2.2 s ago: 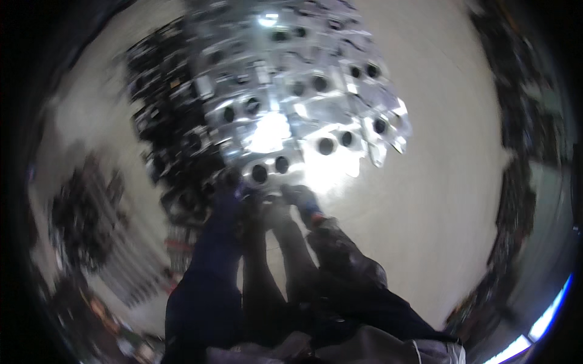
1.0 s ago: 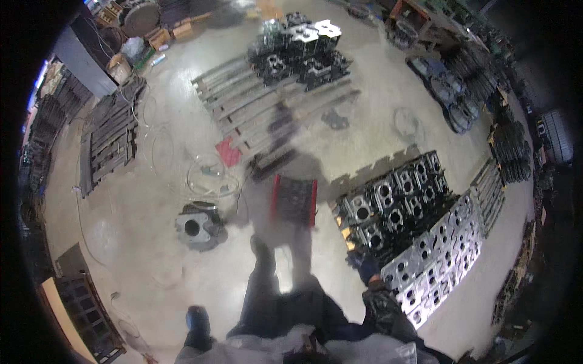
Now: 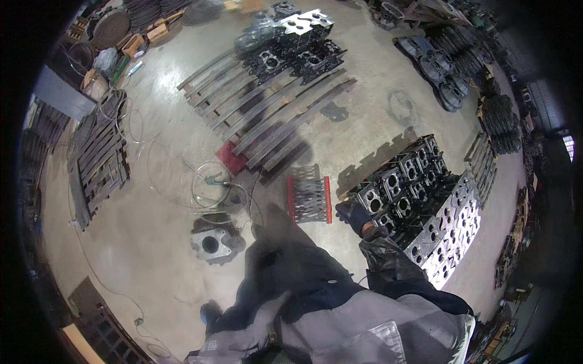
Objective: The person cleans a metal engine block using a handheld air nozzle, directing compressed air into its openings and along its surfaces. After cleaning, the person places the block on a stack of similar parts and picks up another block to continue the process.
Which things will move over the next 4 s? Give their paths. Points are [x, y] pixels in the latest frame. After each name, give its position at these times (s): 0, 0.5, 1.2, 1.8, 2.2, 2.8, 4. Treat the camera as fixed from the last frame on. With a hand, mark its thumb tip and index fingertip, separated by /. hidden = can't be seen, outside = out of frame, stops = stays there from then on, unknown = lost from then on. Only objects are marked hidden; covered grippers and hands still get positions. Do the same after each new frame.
black metal engine block: [268, 64] [268, 64] [268, 64] [266, 64] [268, 64] [262, 99] [207, 241]
left hand: [212, 297]/[214, 303] [225, 245]/[226, 250] [277, 150]/[278, 154] [280, 145]/[280, 148] [283, 153]/[283, 156] [290, 213]/[288, 217] [256, 261]/[252, 261]
right hand: [336, 209]/[337, 212] [332, 173]/[332, 178] [266, 70]/[274, 68] [260, 68]/[263, 68] [268, 67]/[269, 63] [264, 96]/[262, 95] [212, 244]/[210, 243]

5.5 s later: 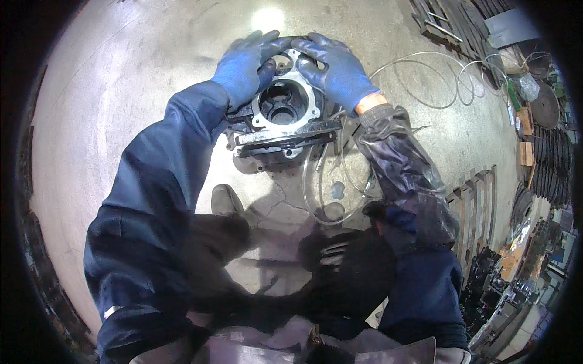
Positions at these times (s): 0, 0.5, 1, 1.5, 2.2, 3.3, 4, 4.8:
black metal engine block: [283, 100] [279, 96] [282, 96] [280, 95] [269, 98] [267, 95] [258, 94] [255, 94]
left hand: [275, 64]/[287, 40] [255, 120]/[274, 78] [261, 132]/[276, 90] [261, 131]/[275, 90] [250, 97]/[257, 66] [248, 87]/[246, 41] [222, 83]/[218, 79] [230, 126]/[227, 113]
right hand: [302, 62]/[298, 42] [320, 109]/[307, 72] [327, 119]/[308, 75] [327, 117]/[315, 73] [331, 113]/[316, 77] [334, 140]/[333, 104] [314, 84]/[318, 63] [303, 103]/[317, 98]

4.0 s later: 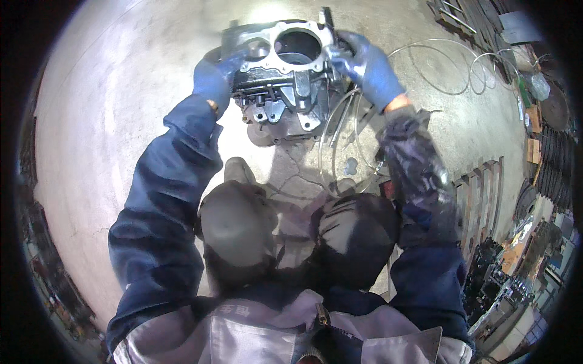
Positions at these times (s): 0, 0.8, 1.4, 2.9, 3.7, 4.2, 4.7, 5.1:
black metal engine block: [280, 66] [277, 65] [278, 67] [293, 83] [298, 72] [284, 56] [266, 56] [258, 69]
left hand: [243, 54]/[237, 51] [251, 96]/[246, 83] [205, 49]/[234, 55] [275, 74]/[278, 78] [289, 37]/[300, 41] [255, 60]/[273, 52] [246, 75]/[259, 68] [240, 80]/[236, 73]
right hand: [336, 58]/[340, 39] [326, 76]/[338, 72] [326, 30]/[332, 34] [333, 71]/[335, 80] [353, 86]/[355, 95] [346, 47]/[355, 55] [312, 40]/[318, 20] [275, 55]/[276, 32]

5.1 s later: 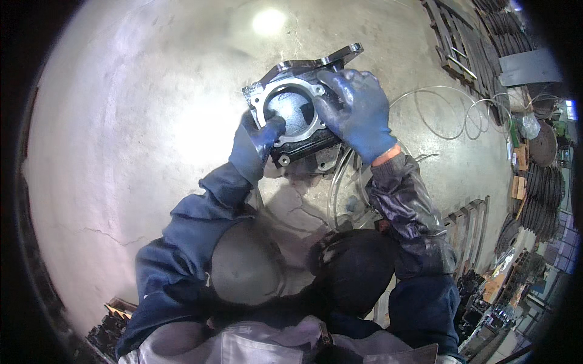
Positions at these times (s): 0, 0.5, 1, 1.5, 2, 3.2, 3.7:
left hand: [279, 117]/[271, 105] [271, 105]/[264, 87] [269, 111]/[264, 88] [256, 111]/[260, 86] [253, 100]/[258, 89] [254, 100]/[258, 88] [259, 117]/[252, 94]
right hand: [320, 100]/[324, 77] [300, 96]/[295, 89] [309, 98]/[302, 80] [328, 100]/[324, 79] [327, 101]/[328, 88] [324, 116]/[319, 103] [334, 137]/[331, 117]

